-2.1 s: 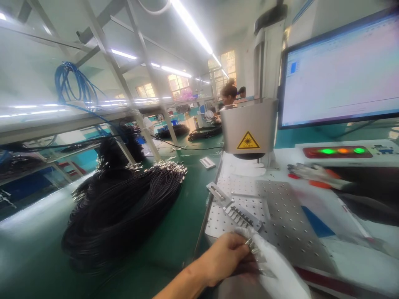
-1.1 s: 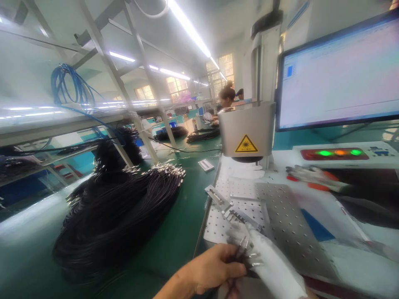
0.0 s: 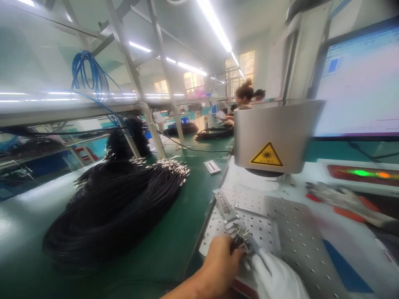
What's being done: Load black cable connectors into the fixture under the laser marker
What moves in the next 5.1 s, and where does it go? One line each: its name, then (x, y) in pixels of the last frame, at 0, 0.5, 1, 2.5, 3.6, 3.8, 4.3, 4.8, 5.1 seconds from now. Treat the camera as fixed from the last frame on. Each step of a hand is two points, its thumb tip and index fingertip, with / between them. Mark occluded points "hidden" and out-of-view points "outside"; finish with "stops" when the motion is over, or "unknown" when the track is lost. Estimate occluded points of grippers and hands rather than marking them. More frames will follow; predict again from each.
bunch of black cables with metal connectors: (238, 239) (238, 242) (238, 244) (230, 232) (235, 241) (235, 242) (223, 232) (229, 233) (233, 235)
left hand: (239, 250)/(234, 257) (241, 256)/(235, 259) (240, 260)/(237, 261) (228, 243)/(225, 241) (229, 252)/(226, 254) (230, 253)/(231, 256) (223, 238)/(221, 234) (228, 240)/(225, 244) (230, 239)/(230, 244)
right hand: (263, 271)/(251, 259) (266, 272)/(253, 259) (270, 271)/(250, 256) (255, 250)/(247, 244) (266, 267)/(242, 248) (265, 264)/(241, 246) (257, 259)/(238, 245) stops

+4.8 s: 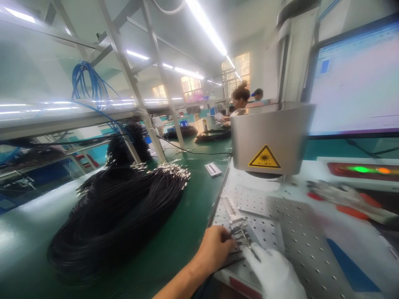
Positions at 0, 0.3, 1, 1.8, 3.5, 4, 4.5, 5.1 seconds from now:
left hand: (232, 243)/(229, 247) (234, 242)/(235, 247) (237, 247)/(236, 249) (229, 239)/(227, 241) (233, 243)/(232, 246) (234, 245)/(233, 245) (226, 233)/(219, 237) (227, 238)/(225, 240)
right hand: (262, 261)/(245, 248) (265, 261)/(244, 249) (269, 267)/(244, 245) (261, 262)/(241, 243) unknown

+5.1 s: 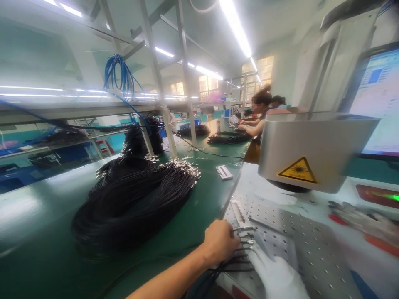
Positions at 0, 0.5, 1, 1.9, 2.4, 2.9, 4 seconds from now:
bunch of black cables with metal connectors: (240, 247) (242, 249) (236, 244) (242, 244) (242, 249) (242, 252) (250, 260)
left hand: (235, 243)/(232, 245) (239, 244)/(234, 246) (230, 233)/(232, 230) (233, 235)/(239, 241) (235, 238)/(240, 245) (237, 241)/(242, 246) (255, 270)/(265, 264)
right hand: (274, 273)/(247, 253) (268, 265)/(248, 250) (265, 264)/(245, 251) (255, 250)/(246, 241) (256, 254)/(247, 244) (259, 255)/(249, 245) (285, 262)/(265, 242)

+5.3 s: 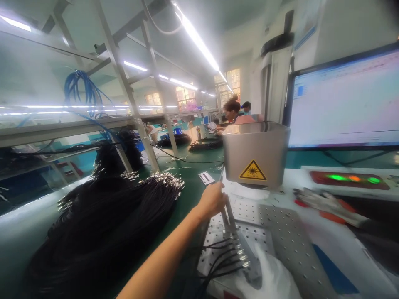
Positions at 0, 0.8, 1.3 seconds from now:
hinged metal fixture: (235, 237) (239, 247) (238, 245)
left hand: (223, 195)/(223, 190) (217, 262)/(218, 264) (225, 255)/(228, 257)
right hand: (247, 272)/(252, 242) (246, 270)/(239, 254) (245, 272)/(239, 253)

